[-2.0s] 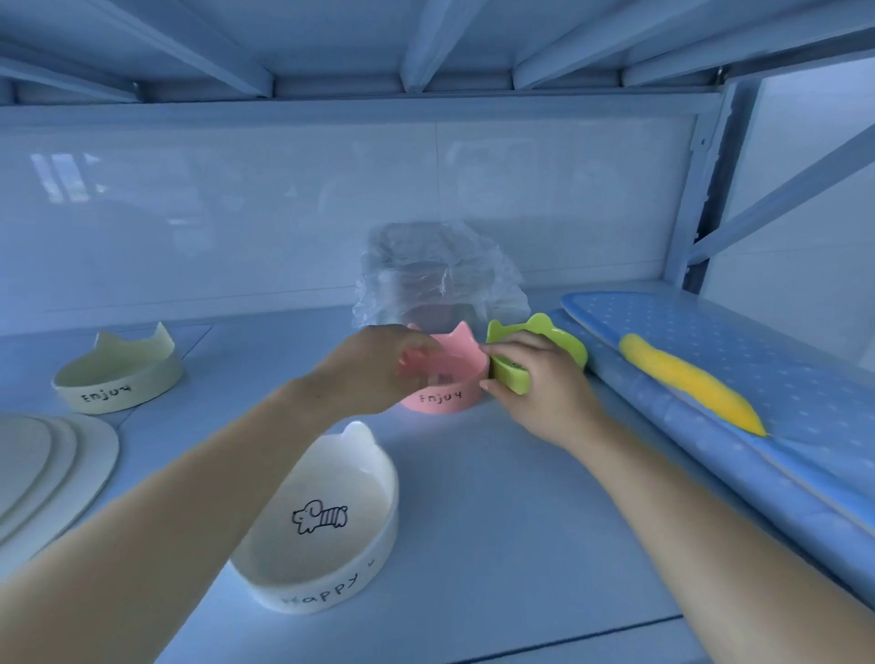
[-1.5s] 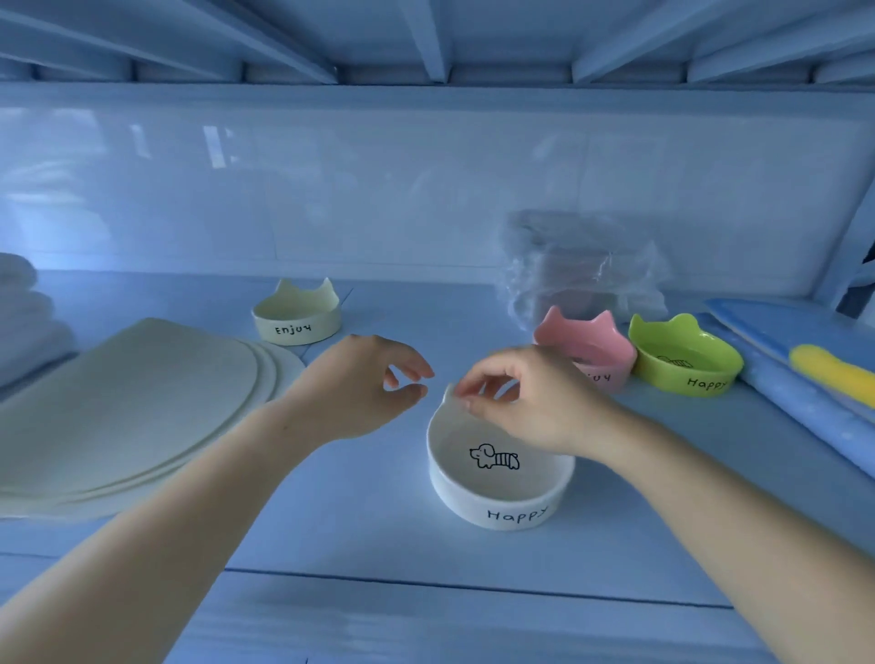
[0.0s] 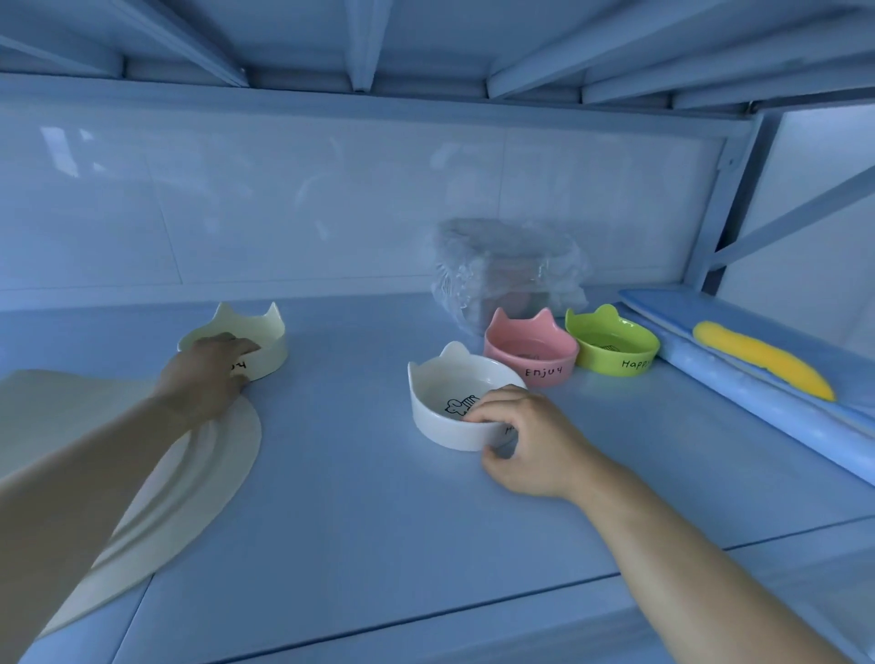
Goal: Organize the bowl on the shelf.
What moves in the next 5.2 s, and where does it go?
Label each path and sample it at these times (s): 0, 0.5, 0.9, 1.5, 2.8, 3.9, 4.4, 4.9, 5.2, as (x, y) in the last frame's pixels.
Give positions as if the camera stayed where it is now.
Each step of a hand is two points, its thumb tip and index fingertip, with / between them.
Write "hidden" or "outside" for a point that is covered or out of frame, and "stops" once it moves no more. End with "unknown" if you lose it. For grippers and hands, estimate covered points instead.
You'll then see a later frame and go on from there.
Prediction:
cream cat-ear Enjoy bowl: (238, 342) (333, 363) (356, 385) (434, 319) (521, 323) (514, 328) stops
white Happy bowl with dog drawing: (463, 401) (472, 397) (477, 400) (578, 309) (621, 312) (618, 317) stops
left hand: (238, 376)/(249, 346) (331, 393)/(342, 367) (367, 411)/(380, 381) (472, 366)/(481, 331) (558, 357)/(574, 321) (561, 356)/(558, 329) (559, 359)/(562, 327) (557, 359)/(562, 326) (553, 358)/(547, 322)
right hand: (486, 448)/(464, 436) (478, 440)/(482, 436) (485, 433)/(480, 434) (578, 354)/(564, 326) (622, 339)/(608, 319) (621, 345)/(607, 323) (619, 351)/(606, 322) (593, 350)/(572, 317) (584, 360)/(568, 317)

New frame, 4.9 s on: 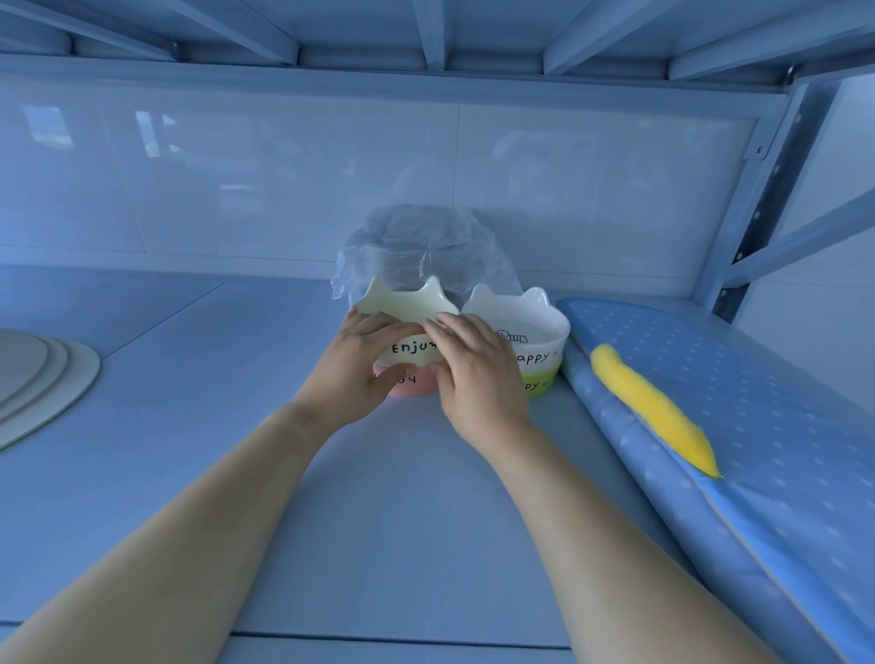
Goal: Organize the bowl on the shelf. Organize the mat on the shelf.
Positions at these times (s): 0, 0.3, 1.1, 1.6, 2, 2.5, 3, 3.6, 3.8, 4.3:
folded off-white mat: (38, 381) (38, 381) (38, 381) (38, 381) (38, 381) (38, 381) (160, 407) (170, 391) (171, 390) (177, 384)
left hand: (407, 366)/(420, 329) (400, 364)/(398, 322) (415, 368)/(406, 310) (263, 355)/(264, 301) (6, 380)/(29, 330) outside outside outside outside outside
right hand: (446, 361)/(429, 320) (437, 372)/(424, 319) (448, 374)/(431, 319) (306, 350)/(293, 298) (30, 365)/(24, 315) outside outside outside outside outside

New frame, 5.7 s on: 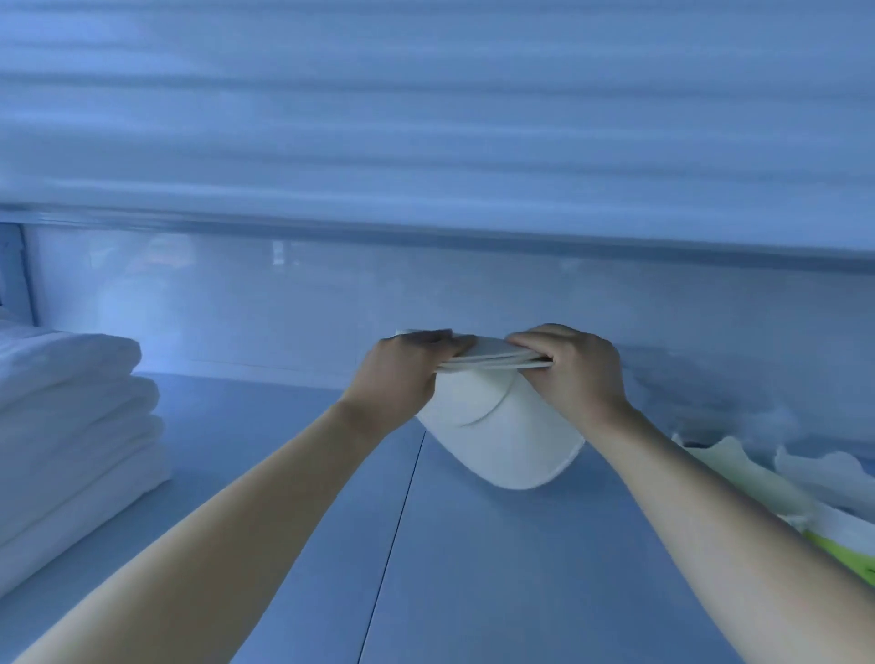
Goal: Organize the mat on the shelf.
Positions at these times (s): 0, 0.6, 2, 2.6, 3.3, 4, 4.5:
folded off-white mat: (495, 404) (519, 476) (531, 457) stops
left hand: (417, 360)/(471, 332) (474, 527)/(505, 498) (490, 497)/(513, 473) (522, 492)/(522, 479) (514, 492)/(530, 491) (520, 533)/(520, 501) (497, 523)/(535, 518)
right hand: (527, 365)/(509, 342) (550, 528)/(535, 508) (581, 500)/(569, 493) (571, 505)/(572, 491) (568, 494)/(571, 487) (528, 524)/(536, 506) (533, 518)/(532, 517)

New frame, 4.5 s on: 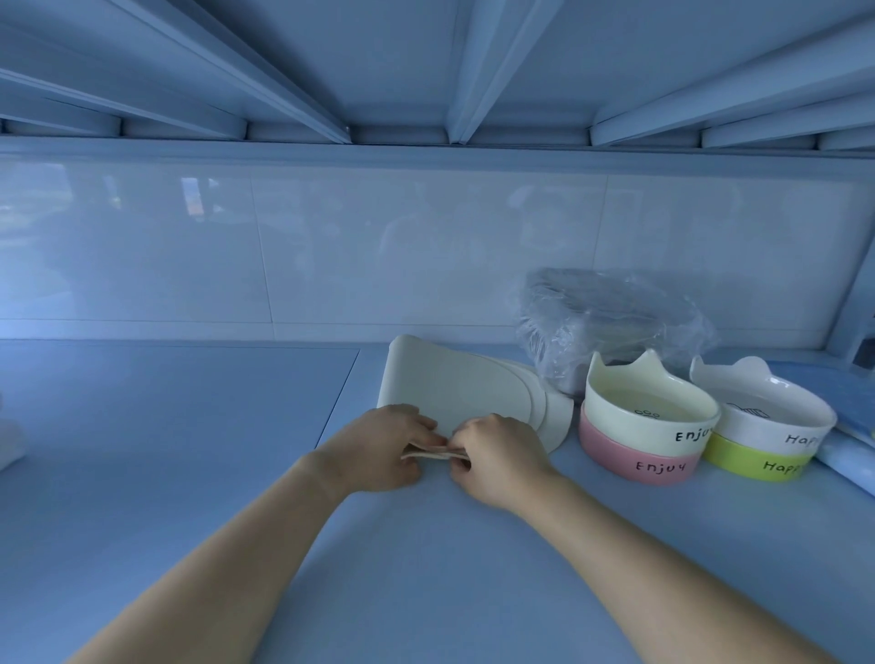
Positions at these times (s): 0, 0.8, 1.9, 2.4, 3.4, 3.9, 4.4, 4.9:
blue dotted mat with yellow handle: (848, 405) (848, 405) (848, 405) (848, 405) outside outside outside outside
left hand: (410, 462)/(451, 453) (411, 433)/(442, 418) (534, 485)/(551, 457) (829, 640)/(850, 595) outside outside outside outside
right hand: (449, 453)/(450, 452) (458, 436)/(457, 442) (584, 510)/(580, 480) outside outside outside outside outside

